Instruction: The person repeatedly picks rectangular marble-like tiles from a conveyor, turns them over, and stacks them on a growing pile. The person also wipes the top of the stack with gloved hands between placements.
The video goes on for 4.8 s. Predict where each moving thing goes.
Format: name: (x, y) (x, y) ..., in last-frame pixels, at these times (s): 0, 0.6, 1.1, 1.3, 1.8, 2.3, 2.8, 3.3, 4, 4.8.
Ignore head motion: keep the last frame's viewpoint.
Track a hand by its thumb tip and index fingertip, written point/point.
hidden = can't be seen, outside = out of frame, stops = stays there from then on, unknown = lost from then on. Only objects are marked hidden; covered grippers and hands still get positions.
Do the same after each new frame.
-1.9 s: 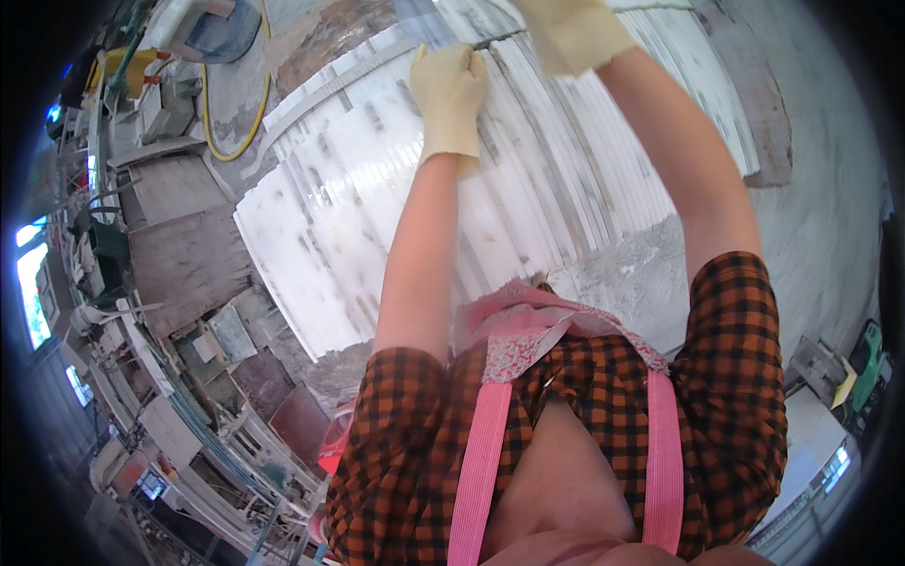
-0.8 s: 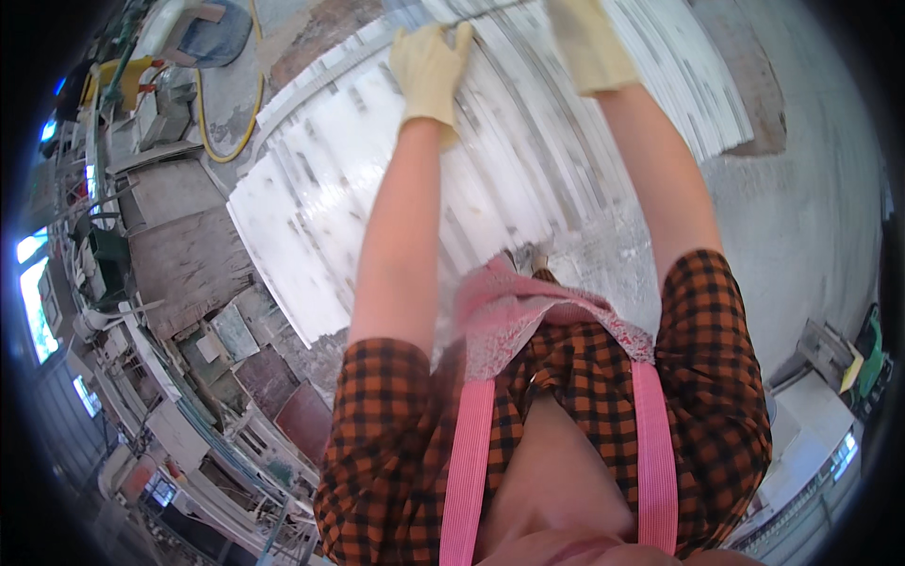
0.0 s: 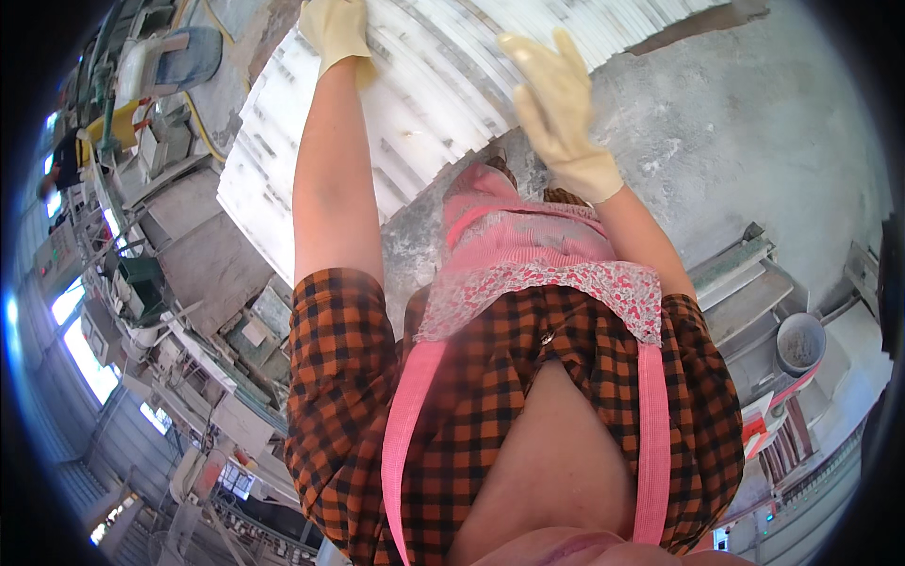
left hand: outside outside outside outside (462, 27)/(447, 0) (397, 330)/(408, 313) (408, 355)/(416, 350) (359, 344)/(368, 338) (259, 266)/(266, 265) (270, 154)/(268, 124)
right hand: (517, 84)/(506, 44) (480, 72)/(470, 45) (542, 14)/outside (522, 8)/outside (514, 10)/outside outside (510, 221)/(505, 200) (255, 328)/(237, 315) (249, 209)/(242, 189) (294, 186)/(300, 167)

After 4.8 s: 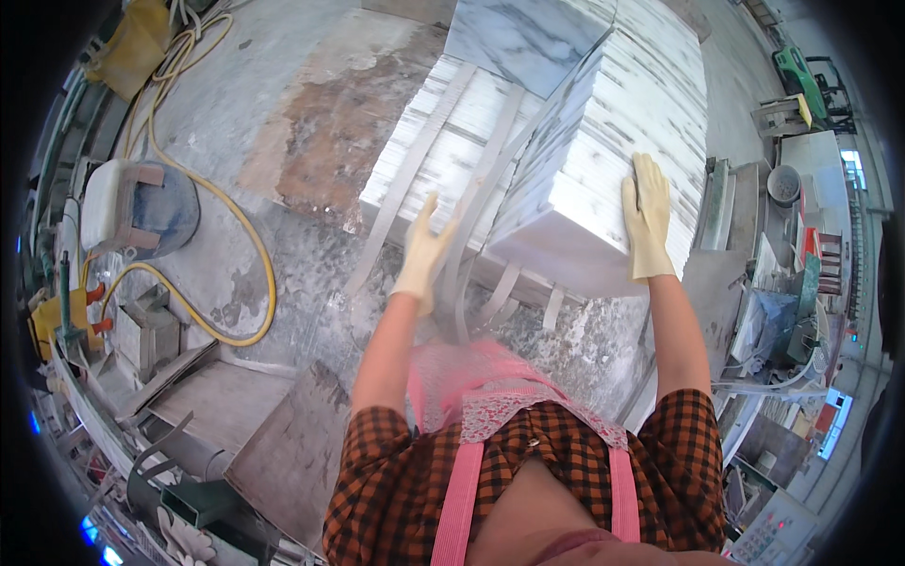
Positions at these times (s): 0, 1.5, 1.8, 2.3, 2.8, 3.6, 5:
left hand: (454, 226)/(432, 193) (499, 219)/(507, 191) (474, 256)/(478, 233) (427, 269)/(426, 260) (400, 308)/(398, 302) (409, 313)/(412, 312) (401, 313)/(403, 311)

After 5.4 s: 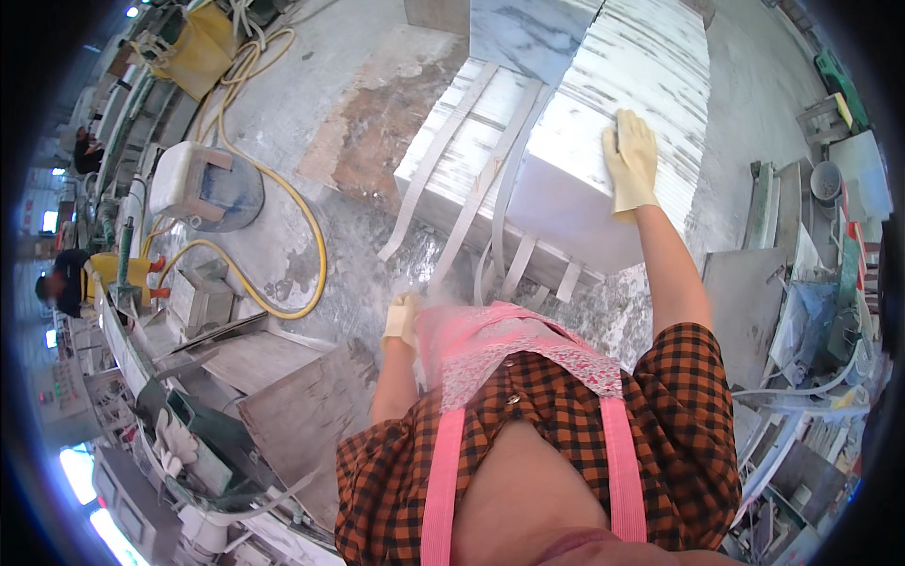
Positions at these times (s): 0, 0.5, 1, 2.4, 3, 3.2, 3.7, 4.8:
left hand: (411, 294)/(413, 294) (440, 417)/(439, 414) (488, 502)/(486, 500) outside outside outside stops
right hand: (609, 131)/(620, 113) (591, 122)/(598, 102) (575, 131)/(575, 113) (572, 388)/(567, 370) (609, 398)/(612, 384) (623, 392)/(627, 378) (601, 398)/(604, 387) (567, 446)/(569, 429)

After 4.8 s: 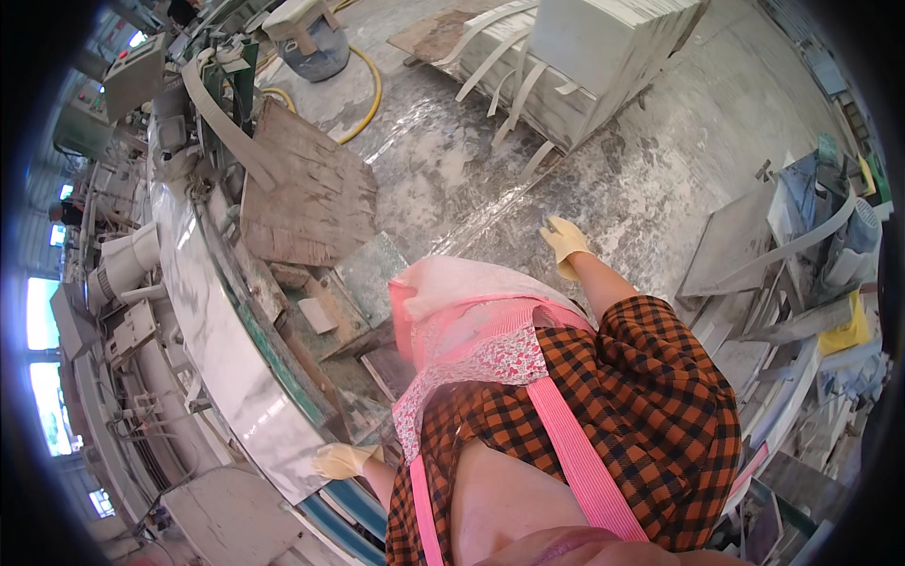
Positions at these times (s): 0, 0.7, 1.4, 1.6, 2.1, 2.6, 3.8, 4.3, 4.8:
white marble tile with grey veins: (287, 453) (287, 453) (287, 453) (287, 453) (287, 453) (303, 459) (309, 472) (283, 477) (221, 459)
left hand: (317, 453)/(317, 455) (319, 454)/(315, 457) (319, 454)/(313, 458) (318, 453)/(315, 457) (316, 453)/(318, 456) (330, 442)/(324, 448) (309, 516)/(311, 507) (287, 514)/(281, 508) (204, 473)/(199, 474)
right hand: (543, 229)/(548, 220) (547, 238)/(550, 232) (544, 238)/(548, 229) (544, 238)/(549, 231) (544, 240)/(548, 231) (555, 231)/(560, 225) (509, 229)/(515, 225) (483, 247)/(485, 240) (446, 179)/(447, 192)

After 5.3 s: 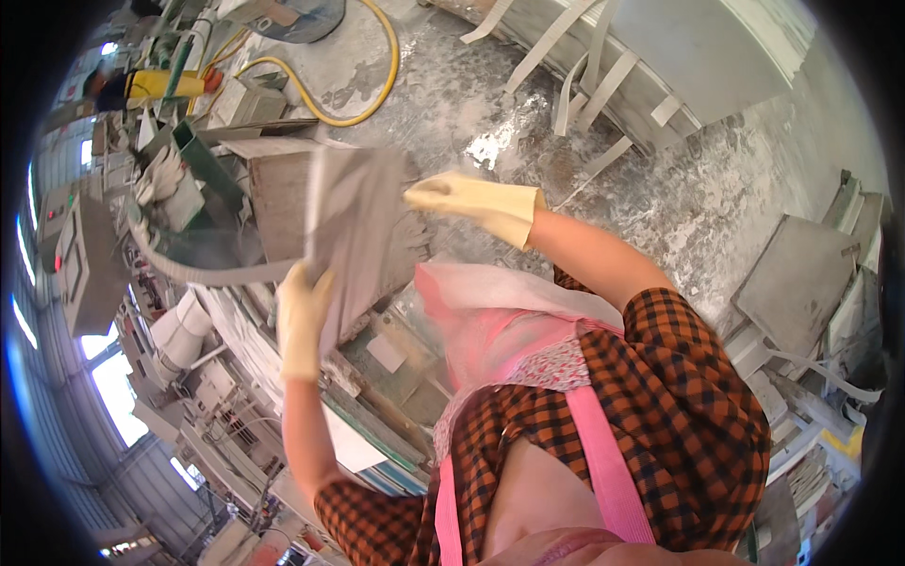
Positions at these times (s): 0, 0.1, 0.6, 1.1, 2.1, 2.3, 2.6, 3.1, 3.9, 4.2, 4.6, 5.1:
white marble tile with grey veins: (351, 241) (392, 149) outside hidden hidden outside hidden outside outside hidden hidden hidden
left hand: (331, 274)/(317, 263) (370, 204)/(361, 191) (345, 87)/(347, 79) outside outside outside outside outside outside outside (430, 39)/(435, 41) (423, 268)/(426, 270)
right hand: (411, 189)/(417, 188) (402, 152)/(403, 163) (425, 26)/(412, 35) outside outside outside outside outside outside outside outside outside

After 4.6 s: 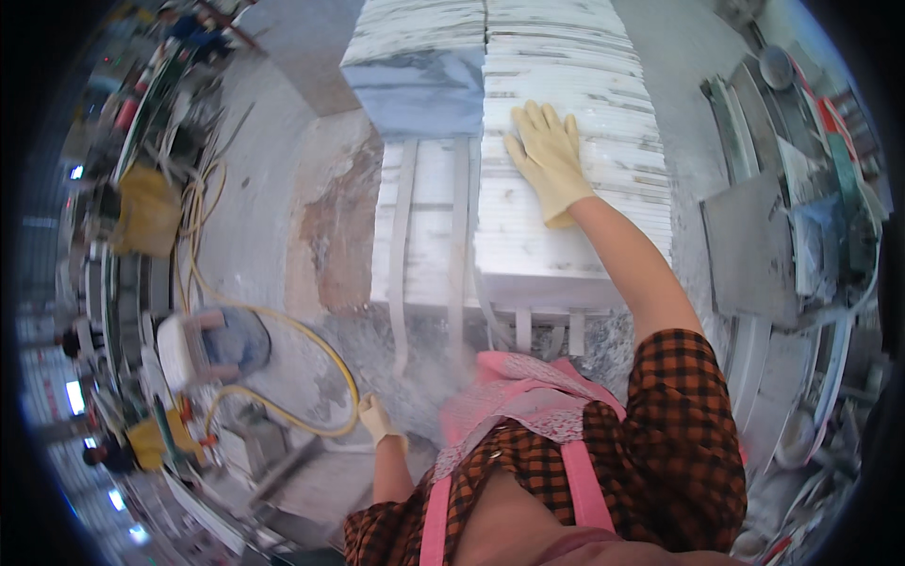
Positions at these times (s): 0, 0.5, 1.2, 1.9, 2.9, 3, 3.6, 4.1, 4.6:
left hand: (374, 396)/(378, 392) (493, 528)/(496, 526) (517, 489)/(516, 485) (601, 378)/(598, 374) (621, 53)/(589, 45) (616, 50)/(584, 41) (541, 59)/(504, 52) (485, 71)/(460, 80) (439, 33)/(413, 30)
right hand: (513, 138)/(519, 114) (451, 254)/(438, 224) (721, 354)/(720, 349) (726, 305)/(720, 310) (719, 164)/(708, 173) (715, 160)/(705, 169) (672, 99)/(665, 106) (617, 38)/(604, 25) (609, 50)/(596, 36)

